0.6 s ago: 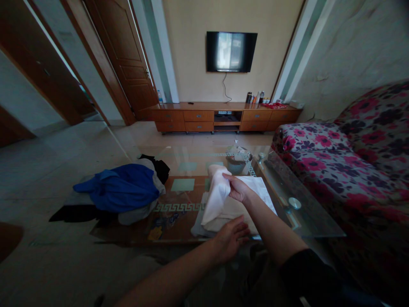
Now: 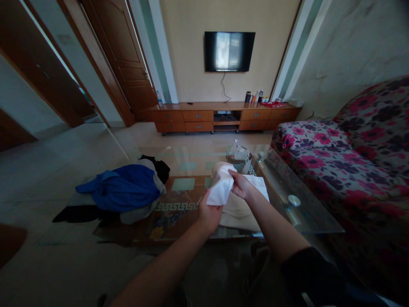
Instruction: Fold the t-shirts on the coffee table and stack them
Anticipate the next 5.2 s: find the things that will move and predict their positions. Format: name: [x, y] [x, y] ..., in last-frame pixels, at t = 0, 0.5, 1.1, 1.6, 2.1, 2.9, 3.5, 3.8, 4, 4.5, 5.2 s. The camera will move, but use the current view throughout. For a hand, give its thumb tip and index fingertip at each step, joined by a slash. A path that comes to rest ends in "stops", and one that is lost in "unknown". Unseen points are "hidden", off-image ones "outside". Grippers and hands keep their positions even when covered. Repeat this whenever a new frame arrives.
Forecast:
white t-shirt: [229, 198] [239, 197] [246, 199] [246, 200] [248, 201] [245, 202] [240, 193] [235, 193] [234, 194] [236, 194] [223, 171]
left hand: [210, 190]/[215, 189] [235, 198]/[239, 196] [261, 219]/[264, 216] [264, 222]/[270, 223] [275, 234]/[280, 239] unknown
right hand: [228, 172]/[223, 171] [249, 173]/[245, 176] [260, 182]/[259, 182] [261, 182]/[262, 176] [263, 185]/[270, 182] [254, 185]/[256, 184] [255, 181]/[252, 176] [252, 182]/[249, 175] [253, 185]/[248, 176] [259, 180]/[254, 170] [250, 185]/[248, 180]

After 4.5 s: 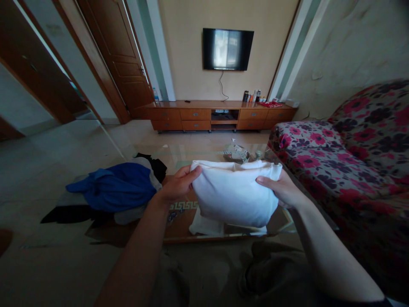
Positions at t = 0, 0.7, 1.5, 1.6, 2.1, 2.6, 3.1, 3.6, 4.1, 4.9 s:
white t-shirt: [235, 193] [222, 170] [223, 188] [223, 188] [224, 186] [223, 187] [223, 188] stops
left hand: [200, 168]/[205, 174] [202, 182]/[208, 179] [214, 210]/[215, 209] [215, 209]/[215, 209] [217, 208]/[218, 203] [214, 210]/[218, 203] [211, 213]/[222, 202] [205, 215]/[214, 199] [201, 214]/[199, 197] [222, 208]/[219, 194]
right hand: [259, 179]/[253, 169] [249, 184]/[247, 179] [243, 207]/[240, 202] [243, 207]/[240, 201] [225, 207]/[220, 198] [237, 205]/[228, 198] [248, 204]/[234, 196] [250, 208]/[235, 197] [248, 211]/[233, 199] [230, 196]/[231, 186]

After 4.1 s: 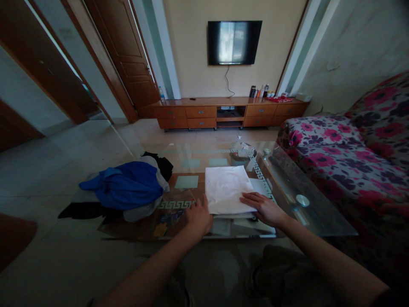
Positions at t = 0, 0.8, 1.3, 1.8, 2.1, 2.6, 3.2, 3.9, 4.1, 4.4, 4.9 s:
white t-shirt: [229, 189] [231, 191] [235, 197] [275, 196] [291, 198] [310, 199] stops
blue marathon t-shirt: [127, 185] [127, 185] [127, 185] [127, 185] [127, 185] [127, 185] [120, 186] [125, 179] [191, 173] [237, 204] [236, 200]
left hand: [208, 214]/[205, 196] [229, 209]/[226, 194] [230, 210]/[226, 198] [224, 215]/[225, 202] [227, 215]/[229, 205] [217, 210]/[221, 202] [166, 177]/[152, 166] [152, 168]/[150, 166] [189, 170]/[190, 166] [220, 205]/[218, 185] [212, 184]/[211, 182]
right hand: [256, 212]/[241, 200] [238, 196]/[238, 185] [247, 189]/[250, 192] [295, 190]/[306, 191] [266, 189]/[274, 182] [286, 191]/[295, 185] [287, 191]/[295, 186] [279, 187]/[282, 179] [250, 193]/[251, 179] unknown

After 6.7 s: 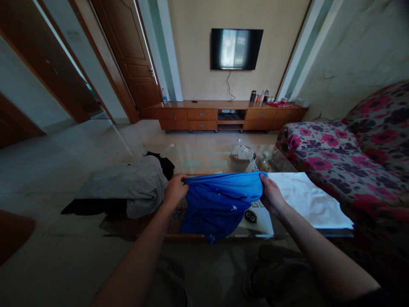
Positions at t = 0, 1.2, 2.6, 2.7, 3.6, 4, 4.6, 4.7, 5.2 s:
blue marathon t-shirt: [219, 203] [216, 209] [220, 208] [217, 209] [235, 195] [227, 194] [230, 197] [229, 197] [233, 205]
left hand: [189, 185]/[190, 178] [200, 178]/[200, 176] [187, 169]/[189, 170] [193, 170]/[195, 171] [214, 203]/[216, 178] [223, 197]/[223, 186] [221, 202]/[221, 203] [219, 203]/[220, 204] [216, 215]/[232, 190]
right hand: [259, 175]/[256, 179] [244, 185]/[243, 186] [237, 203]/[238, 193] [234, 214]/[234, 194] [239, 187]/[235, 189] [239, 189]/[234, 185] [231, 196]/[234, 194] [233, 195]/[236, 193] [230, 213]/[222, 206]

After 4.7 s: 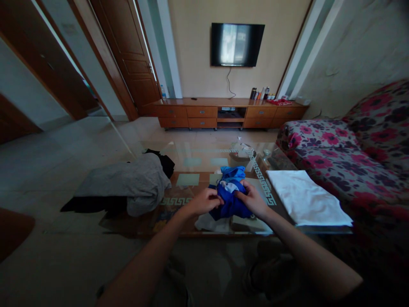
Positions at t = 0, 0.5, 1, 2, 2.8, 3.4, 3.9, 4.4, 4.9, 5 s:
blue marathon t-shirt: [231, 194] [234, 202] [231, 207] [226, 200] [234, 201] [228, 203] [225, 192] [240, 232] [246, 293] [245, 295]
left hand: [220, 201]/[221, 202] [217, 212]/[233, 187] [218, 207]/[220, 206] [208, 183]/[210, 182] [209, 194]/[209, 186] [191, 172]/[192, 167] [163, 173]/[166, 169] [28, 143]/[83, 137] [31, 164]/[65, 146] [28, 163]/[64, 148]
right hand: [235, 192]/[237, 191] [232, 210]/[224, 203] [235, 203]/[229, 203] [249, 177]/[244, 178] [258, 174]/[259, 182] [259, 210]/[257, 206] [312, 194]/[295, 184] unknown

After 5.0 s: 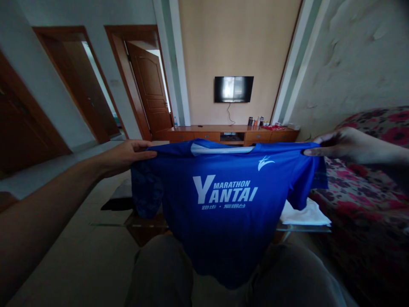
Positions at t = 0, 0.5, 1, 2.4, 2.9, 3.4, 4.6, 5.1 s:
blue marathon t-shirt: [226, 204] [226, 199] [225, 201] [223, 199] [223, 200] [224, 200] [218, 200] [218, 197]
left hand: [157, 156]/[159, 153] [160, 147]/[158, 151] [174, 161]/[175, 162] [184, 159]/[184, 165] [182, 154]/[180, 158] [180, 154]/[173, 162] [161, 157]/[167, 157] [159, 154]/[164, 157]
right hand: [311, 149]/[312, 153] [294, 151]/[290, 154] unknown

